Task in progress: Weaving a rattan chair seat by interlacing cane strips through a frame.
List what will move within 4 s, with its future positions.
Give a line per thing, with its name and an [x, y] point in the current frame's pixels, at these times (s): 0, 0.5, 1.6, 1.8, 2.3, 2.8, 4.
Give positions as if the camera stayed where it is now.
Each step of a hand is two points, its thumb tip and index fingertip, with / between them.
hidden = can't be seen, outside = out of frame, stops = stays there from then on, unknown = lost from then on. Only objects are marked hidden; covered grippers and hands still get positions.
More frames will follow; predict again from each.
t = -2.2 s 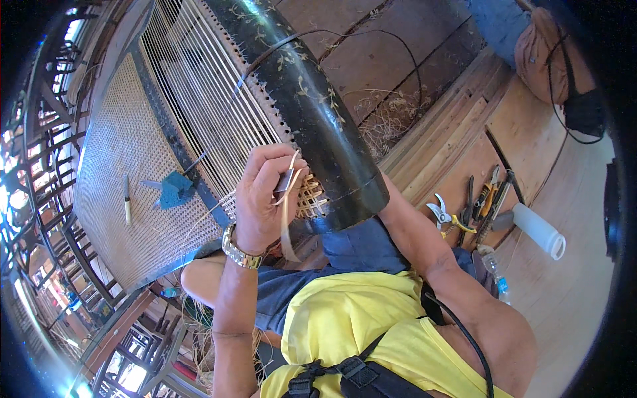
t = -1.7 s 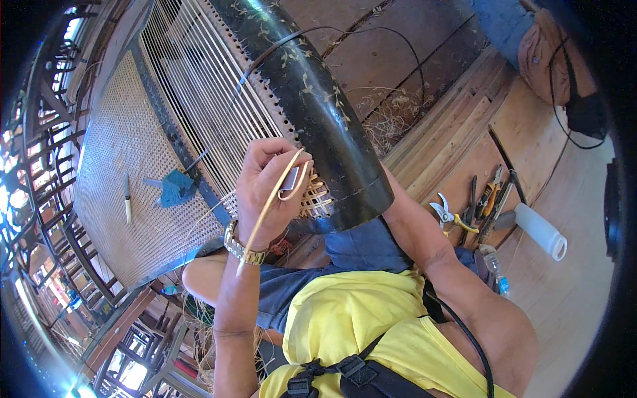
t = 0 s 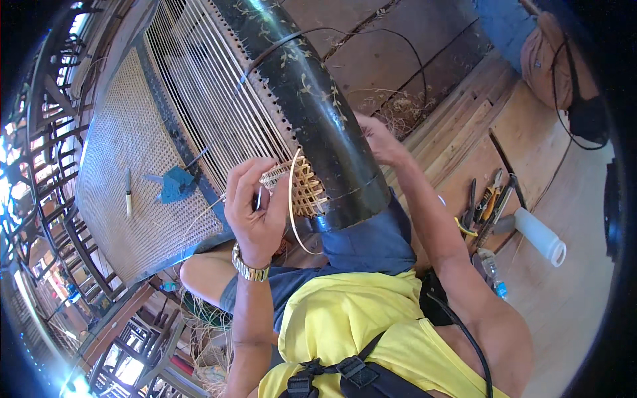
pale rattan cane strip: [291, 204] [275, 197] [276, 193] [271, 180] [253, 132] [255, 178] hidden
flat pointed metal blade: [260, 198] [260, 219] [259, 209] [260, 208] [259, 167] [271, 175] [251, 179]
left hand: [286, 178]/[276, 165] [279, 202]/[273, 195] [282, 195]/[278, 191] [283, 192]/[277, 187] [282, 145]/[274, 135] [294, 157]/[295, 143] [277, 163]/[281, 154]
right hand: [345, 142]/[341, 133] [324, 147]/[311, 131] [323, 147]/[311, 131] [325, 144]/[313, 128] [325, 153]/[315, 136] [330, 160]/[320, 139] unknown

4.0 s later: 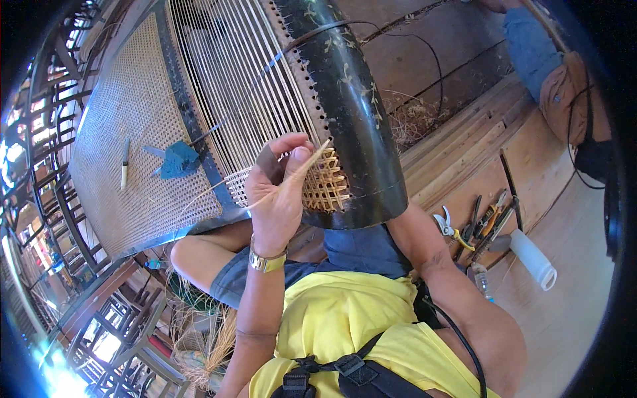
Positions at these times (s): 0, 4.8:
flat pointed metal blade: [270, 164] [302, 166]
left hand: [301, 151]/[305, 142] [326, 151]/[324, 137]

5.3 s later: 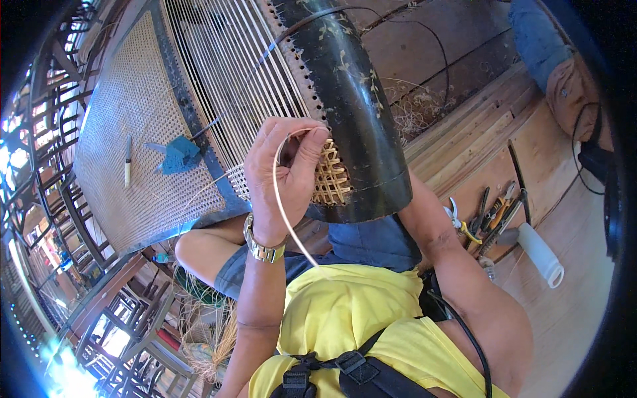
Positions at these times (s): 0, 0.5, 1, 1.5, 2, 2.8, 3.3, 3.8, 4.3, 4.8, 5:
pale rattan cane strip: [276, 189] [270, 193] [261, 202] [245, 193] [302, 133] [278, 189] [286, 198] [291, 198] [289, 183] [285, 207] [284, 218]
flat pointed metal blade: [287, 152] [283, 156] [285, 149] [271, 155] [221, 149] [284, 144] [290, 169] [244, 221] [262, 201] [288, 210] [270, 197]
blue sponge: [180, 155] [180, 155] [180, 155] [180, 155] [180, 155] [180, 155] [180, 155] [180, 155] [180, 155] [176, 157] [204, 153]
left hand: [323, 134]/[317, 126] [318, 134]/[311, 132] [319, 131]/[314, 128] [305, 133]/[304, 131] [258, 121]/[259, 122] [314, 125]/[313, 125] [323, 147]/[319, 145] [266, 211]/[273, 212] [261, 185]/[269, 186] [271, 186]/[279, 184] [253, 175]/[262, 174]

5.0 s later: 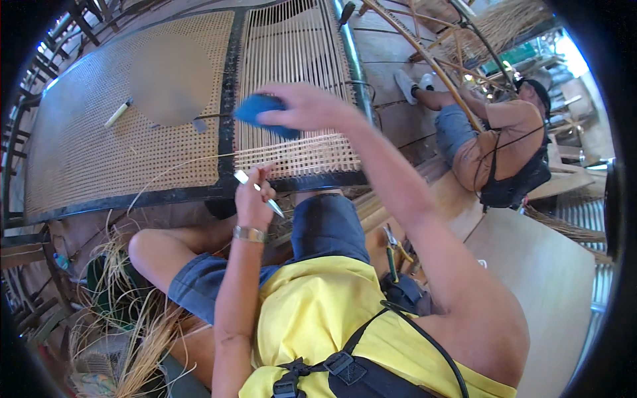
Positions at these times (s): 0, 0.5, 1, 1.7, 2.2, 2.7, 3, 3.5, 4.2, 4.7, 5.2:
pale rattan cane strip: [302, 182] [312, 190] hidden hidden [324, 180] [336, 180] [359, 69] [380, 96] [389, 123] [369, 121] [361, 125]
flat pointed metal blade: [258, 192] [274, 210] hidden hidden [231, 177] [254, 186] [271, 192] [298, 175] [306, 153] [336, 170] [344, 170]
blue sponge: [265, 113] [350, 142] [256, 141] [124, 158] [149, 152] stops
left hand: [253, 167]/[262, 169] [287, 198]/[299, 195] [298, 162]/[299, 150] [245, 143]/[244, 144] [225, 151]/[234, 154] [252, 166]/[263, 171] [271, 170]/[280, 176] [295, 183]/[300, 171] [294, 140]/[298, 136] [344, 151]/[348, 164] [351, 149]/[353, 160]
right hand: [265, 123]/[259, 95] [361, 161]/[343, 126] [268, 168]/[263, 158] [139, 170]/[129, 146] [202, 96]/[192, 67] [363, 142]/[357, 134] [361, 99]/[362, 102] [375, 94]/[374, 94] [378, 114]/[377, 112] [362, 121]/[359, 116] [354, 125]/[351, 119]

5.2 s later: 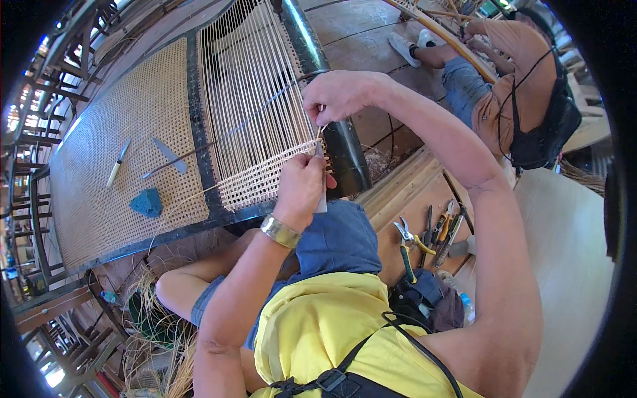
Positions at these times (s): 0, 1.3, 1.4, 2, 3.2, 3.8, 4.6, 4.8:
pale rattan cane strip: [321, 127] [313, 132] [313, 131] [316, 132] [308, 146] [311, 139] [318, 133] [318, 134]
flat pointed metal blade: [320, 181] [303, 151] [292, 166] [307, 145] [294, 203] [307, 183] [314, 198] [315, 201]
left hand: [322, 156]/[329, 166] [316, 151]/[312, 162] [311, 151]/[307, 161] [319, 143]/[308, 160] [305, 163]/[305, 174] [318, 155]/[319, 162] [317, 158]/[326, 170] [315, 156]/[323, 168]
right hand: [324, 123]/[321, 117] [318, 128]/[314, 126] [319, 129]/[316, 125] [326, 137]/[320, 129] [311, 138]/[314, 132] [313, 130]/[316, 123] stops

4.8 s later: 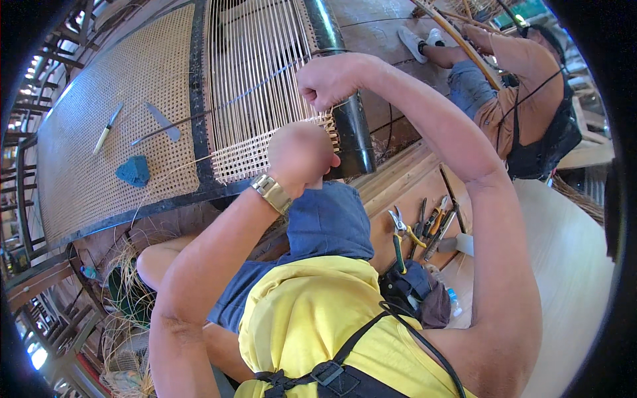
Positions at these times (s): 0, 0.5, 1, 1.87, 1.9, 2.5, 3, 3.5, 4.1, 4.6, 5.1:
pale rattan cane strip: [328, 109] [322, 109] [280, 165] [315, 120] [315, 120] [323, 115] [322, 123] [291, 156] [332, 107] [328, 116] [328, 114]
flat pointed metal blade: [316, 179] [309, 127] [307, 144] [301, 175] [299, 173] [295, 164] [304, 170] [258, 178] [276, 164] hidden hidden
left hand: [321, 132]/[328, 146] [321, 128]/[316, 151] [251, 192]/[239, 205] [311, 150]/[314, 161] [310, 149]/[313, 160] [312, 142]/[314, 153] [313, 138]/[317, 151] [269, 176]/[251, 187] [295, 162]/[280, 166] [308, 146]/[293, 162] [309, 144]/[301, 155]
right hand: [323, 107]/[323, 99] [333, 121]/[332, 116] [309, 113]/[306, 108] [320, 119]/[321, 112] [321, 117]/[321, 111] [324, 115]/[320, 110] [323, 124]/[317, 118] [324, 121]/[322, 116] [350, 104]/[340, 88] [336, 107]/[339, 103] [340, 109]/[331, 97]

